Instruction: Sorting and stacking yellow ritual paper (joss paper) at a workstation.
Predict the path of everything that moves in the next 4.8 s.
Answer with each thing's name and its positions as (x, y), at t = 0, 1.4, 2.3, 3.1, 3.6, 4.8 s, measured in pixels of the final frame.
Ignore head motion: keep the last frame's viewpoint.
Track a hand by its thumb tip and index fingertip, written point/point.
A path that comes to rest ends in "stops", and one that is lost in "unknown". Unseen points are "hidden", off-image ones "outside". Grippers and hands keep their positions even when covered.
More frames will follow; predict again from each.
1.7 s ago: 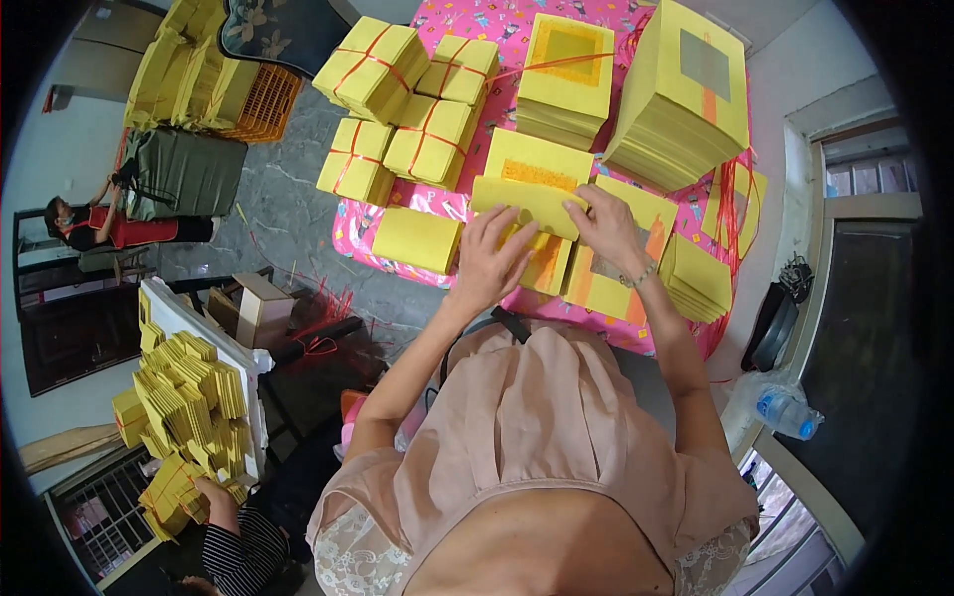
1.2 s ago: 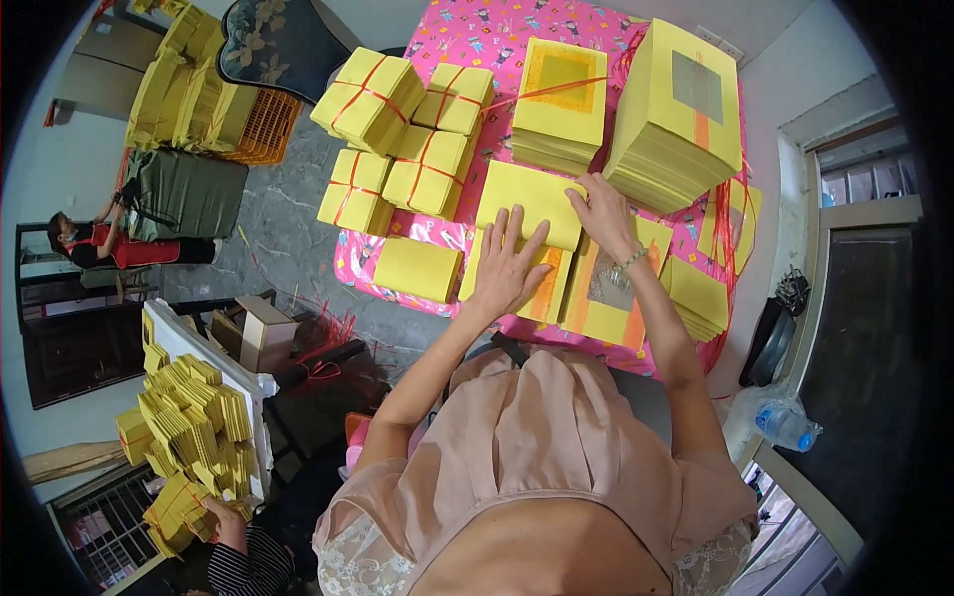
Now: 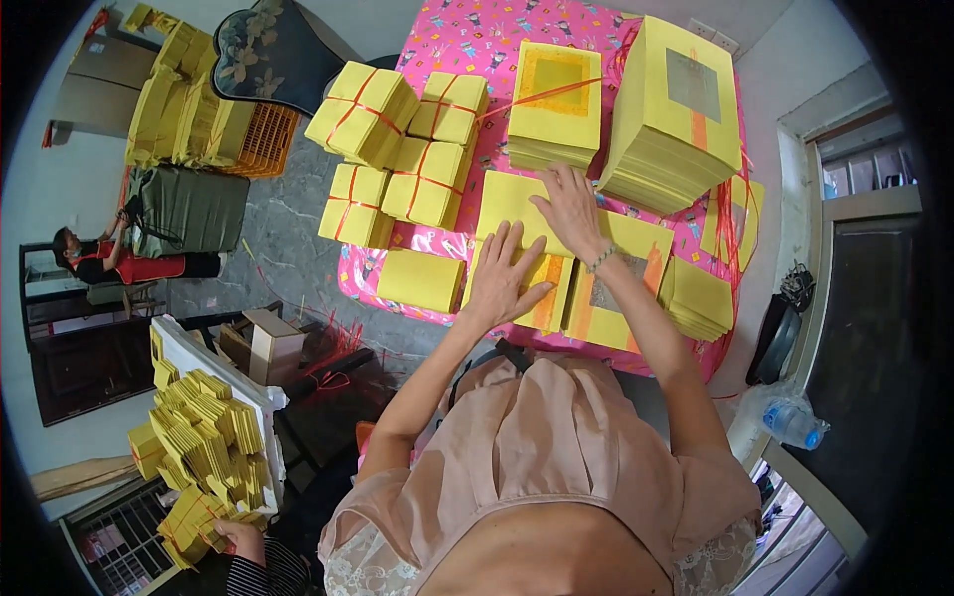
yellow joss paper with gold foil: (526, 213) (532, 209) (532, 208) (466, 227) (421, 269) (422, 277)
left hand: (549, 286)/(542, 239) (529, 286)/(524, 237) (514, 270)/(515, 237) (459, 250)/(457, 248) (415, 289)/(410, 287) (410, 292)/(385, 296)
right hand: (534, 198)/(538, 178) (542, 253)/(554, 248) (545, 254)/(552, 230) (550, 264)/(548, 247) (567, 282)/(561, 270) (547, 326)/(546, 298)

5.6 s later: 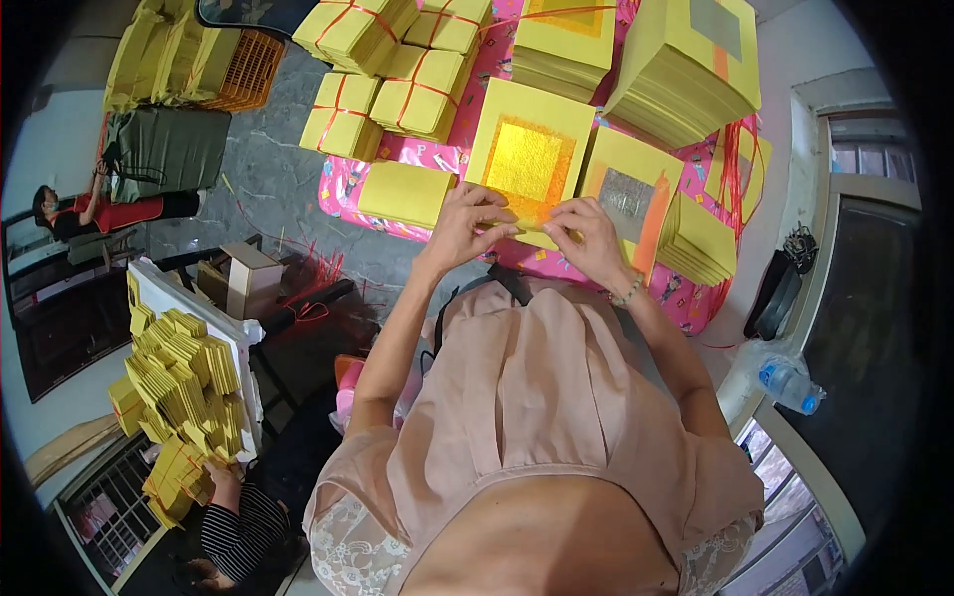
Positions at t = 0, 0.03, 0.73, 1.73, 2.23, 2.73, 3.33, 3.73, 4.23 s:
yellow joss paper with gold foil: (526, 159) (527, 159) (530, 156) (535, 106) (531, 99) (532, 98) (548, 96) (545, 99) (538, 98)
left hand: (512, 235)/(510, 219) (511, 234)/(510, 219) (511, 226)/(508, 217) (547, 193)/(554, 148) (546, 192)/(552, 146) (544, 198)/(537, 148) unknown
right hand: (548, 230)/(552, 226) (548, 229)/(552, 226) (547, 227)/(553, 226) (570, 115)/(581, 104) (535, 113)/(541, 94) (536, 114)/(541, 95) (545, 166)/(551, 163) stops

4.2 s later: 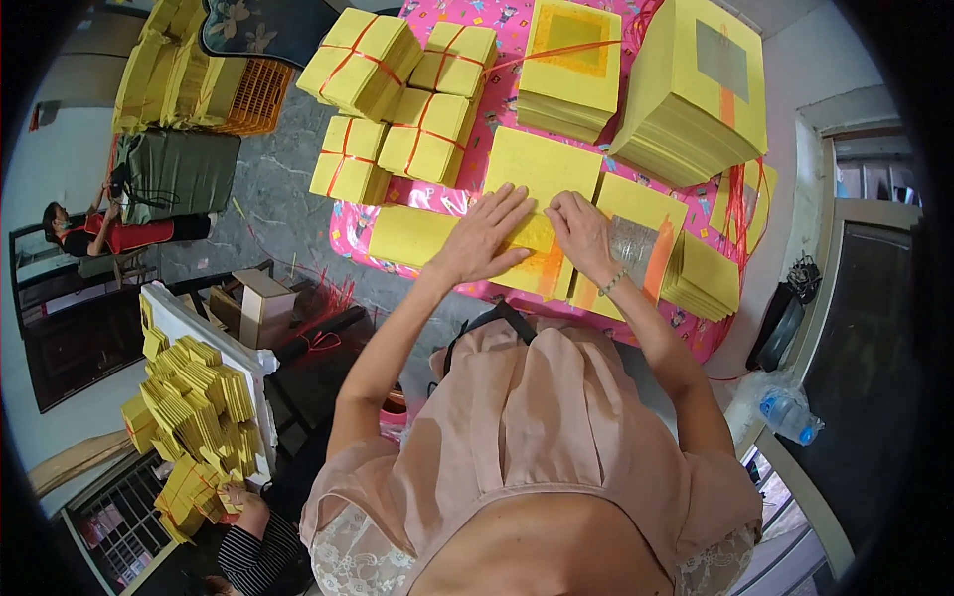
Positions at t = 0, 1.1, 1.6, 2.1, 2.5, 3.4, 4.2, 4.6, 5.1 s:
yellow joss paper with gold foil: (543, 168) (540, 166) (538, 163) (407, 222) (419, 229) (415, 232) stops
left hand: (529, 254)/(532, 201) (517, 225)/(522, 193) (538, 184)/(519, 180) (401, 249)/(392, 240) (412, 252)/(405, 245) (407, 254)/(382, 256) (512, 282)/(513, 265) (512, 278)/(514, 266) (517, 273)/(515, 251)
right hand: (549, 213)/(558, 210) (563, 221)/(564, 205) (562, 211)/(563, 202) (559, 243)/(557, 235) (572, 252)/(572, 244) (552, 297)/(557, 269) (557, 280)/(559, 274) (556, 278)/(559, 275) (559, 272)/(568, 268)

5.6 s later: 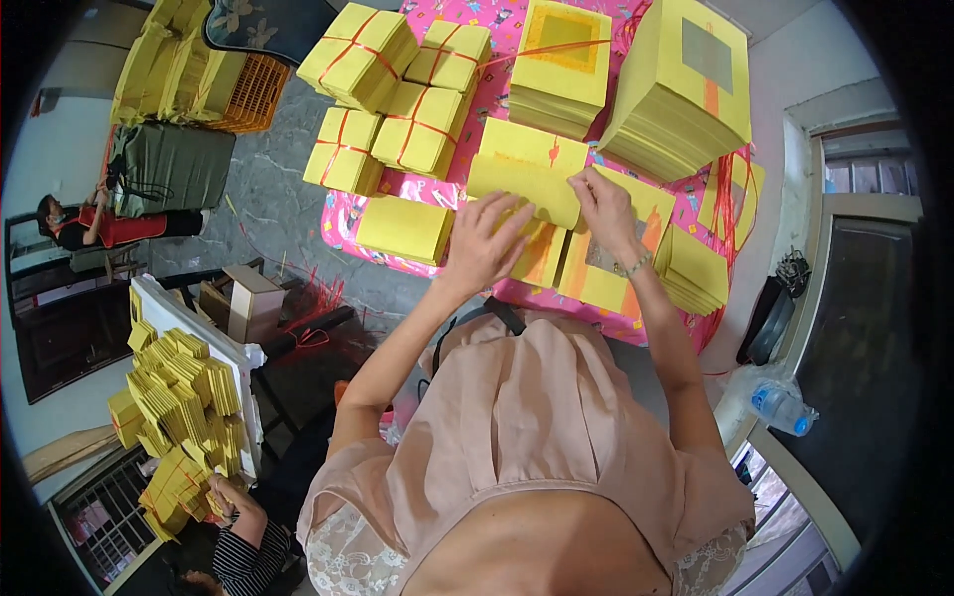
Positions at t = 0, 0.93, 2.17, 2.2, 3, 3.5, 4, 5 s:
yellow joss paper with gold foil: (526, 182) (521, 165) (530, 160) (530, 160) (533, 160) (531, 159) (529, 159) (393, 224)
right hand: (573, 182)/(578, 183) (532, 150)/(535, 131) (538, 205)/(546, 204) (540, 205)/(547, 204) (538, 209)/(549, 206) (536, 206)/(550, 203) (546, 212)/(550, 189) (555, 239)/(552, 224)

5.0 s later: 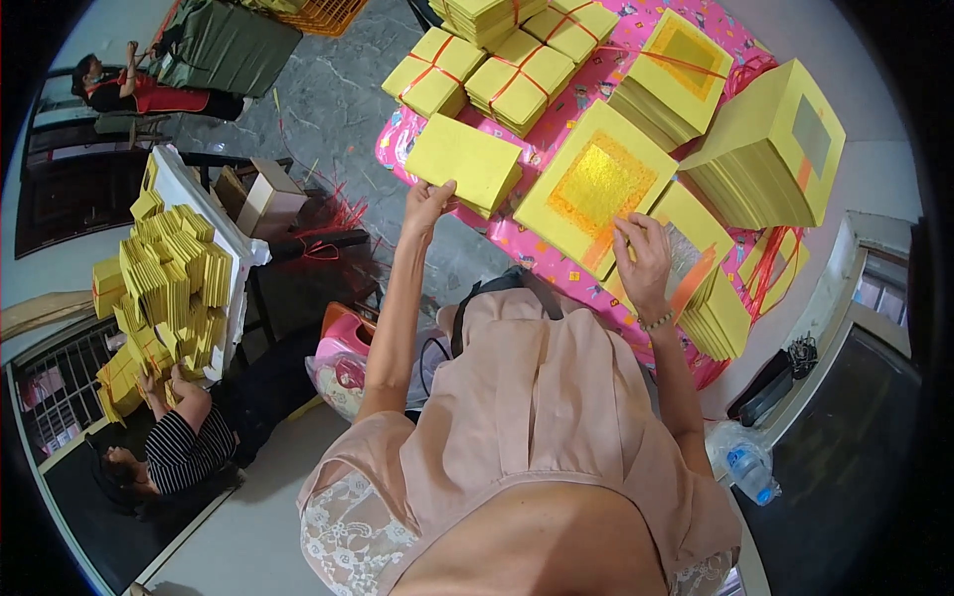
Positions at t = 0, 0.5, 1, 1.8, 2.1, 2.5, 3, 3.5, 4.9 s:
yellow joss paper with gold foil: (596, 185) (596, 185) (596, 185) (596, 185) (622, 195) stops
left hand: (454, 180)/(452, 180) (459, 183)/(452, 184) (456, 186)/(443, 183) (491, 177)/(473, 144) (556, 251)/(564, 228) (556, 251)/(562, 229) (554, 250)/(562, 228) (557, 248)/(562, 227) (559, 235)/(561, 223)
right hand: (617, 235)/(620, 220) (620, 239)/(622, 225) (596, 266)/(605, 246) (592, 267)/(597, 258) (594, 259)/(597, 255) (593, 256)/(596, 253) (592, 255)/(596, 256) (596, 270)/(601, 258) (604, 261)/(603, 264)

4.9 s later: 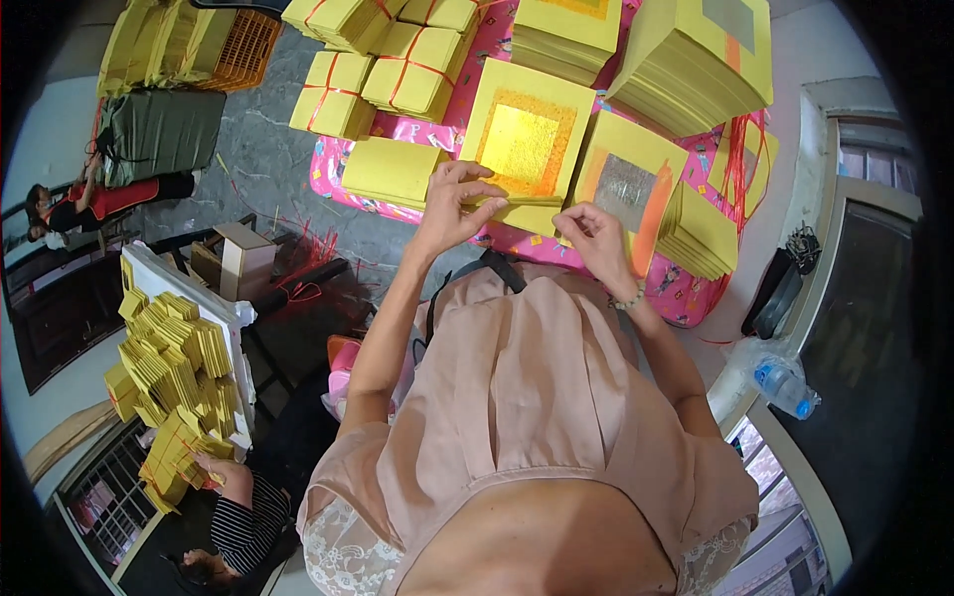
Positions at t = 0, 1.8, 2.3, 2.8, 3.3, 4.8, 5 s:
yellow joss paper with gold foil: (523, 142) (522, 136) (521, 135) (519, 139) (521, 139) (527, 118) (533, 109)
left hand: (500, 206)/(498, 194) (525, 183)/(510, 190) (522, 184)/(516, 191) (520, 188)/(516, 199) (525, 188)/(519, 195) (488, 144)/(451, 91) (520, 168)/(514, 120)
right hand: (552, 217)/(555, 220) (511, 212)/(552, 174) (509, 221)/(541, 176) (517, 227)/(548, 182) (542, 222)/(577, 181) (558, 154)/(565, 146) (567, 134)/(573, 137)

